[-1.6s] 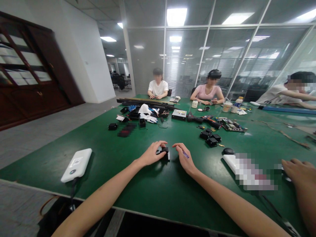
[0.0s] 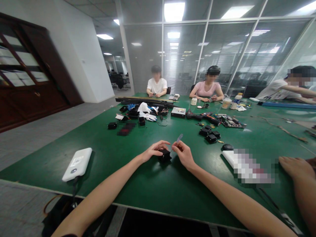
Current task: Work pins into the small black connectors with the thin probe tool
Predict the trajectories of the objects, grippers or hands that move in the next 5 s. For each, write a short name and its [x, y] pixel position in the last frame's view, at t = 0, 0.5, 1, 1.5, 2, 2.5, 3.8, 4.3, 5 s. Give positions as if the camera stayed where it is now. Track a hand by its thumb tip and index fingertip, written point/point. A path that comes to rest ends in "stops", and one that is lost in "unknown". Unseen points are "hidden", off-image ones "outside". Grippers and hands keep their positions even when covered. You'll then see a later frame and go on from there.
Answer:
thin purple probe tool: [177, 141] [178, 140] [176, 140] [177, 140] [176, 140] [176, 140] [167, 156] [175, 148] [176, 144]
small black connector: [165, 156] [165, 156] [164, 156] [165, 156] [165, 157] [164, 157] [162, 158] [171, 150] [171, 149]
flat black connector cover: hidden hidden hidden hidden hidden hidden [157, 137] [159, 143] [160, 144]
left hand: [163, 155]/[170, 144] [163, 155]/[170, 144] [163, 155]/[170, 145] [163, 155]/[169, 145] [164, 155]/[170, 146] [163, 154]/[169, 146] [158, 139]/[158, 134] [160, 147]/[163, 138] [162, 148]/[165, 137]
right hand: [173, 146]/[173, 148] [173, 146]/[173, 145] [173, 146]/[173, 145] [173, 146]/[172, 145] [172, 147]/[170, 144] [172, 147]/[172, 147] [161, 164]/[164, 155] [175, 154]/[172, 146] [172, 153]/[172, 143]

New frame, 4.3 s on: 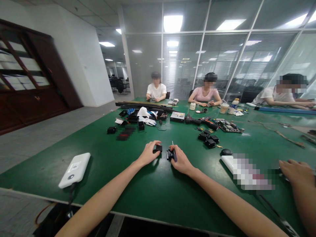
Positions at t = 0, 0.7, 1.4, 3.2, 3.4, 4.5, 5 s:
small black connector: [170, 155] [170, 154] [169, 154] [75, 141] hidden hidden hidden
flat black connector cover: [158, 148] [159, 149] [160, 152] hidden hidden [86, 143] [76, 146]
left hand: [159, 152]/[162, 142] [161, 153]/[165, 142] [164, 156]/[166, 144] [84, 142]/[71, 135] unknown

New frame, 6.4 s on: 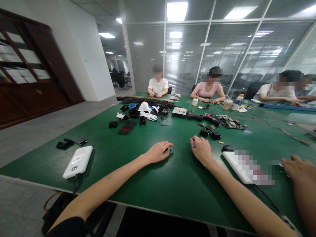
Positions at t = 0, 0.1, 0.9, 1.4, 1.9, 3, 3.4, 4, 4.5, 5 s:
thin purple probe tool: [194, 144] [185, 149] [182, 147] [176, 145] [176, 145] [177, 145] [173, 143] [167, 140] stops
left hand: [169, 151]/[174, 146] [171, 153]/[174, 141] [169, 157]/[170, 139] [162, 150]/[171, 146] [162, 152]/[171, 147] [160, 152]/[170, 147] [162, 150]/[170, 145] [168, 145]/[172, 142] [169, 146]/[170, 145] [170, 147]/[167, 145]
right hand: [191, 140]/[193, 141] [182, 144]/[182, 145] [176, 147]/[173, 145] [173, 148]/[172, 149] [172, 149]/[171, 150] [172, 148]/[171, 149] [169, 148]/[170, 149] [168, 148]/[167, 149] [168, 148]/[166, 150] [169, 148]/[168, 149]

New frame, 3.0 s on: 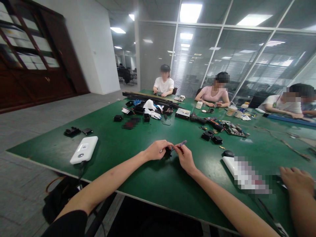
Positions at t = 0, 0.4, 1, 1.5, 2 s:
thin purple probe tool: [181, 144] [177, 142] [171, 139] stops
left hand: [164, 149]/[174, 146] [166, 148]/[174, 144] [172, 144]/[176, 141] [173, 145]/[174, 143] [175, 146]/[171, 144]

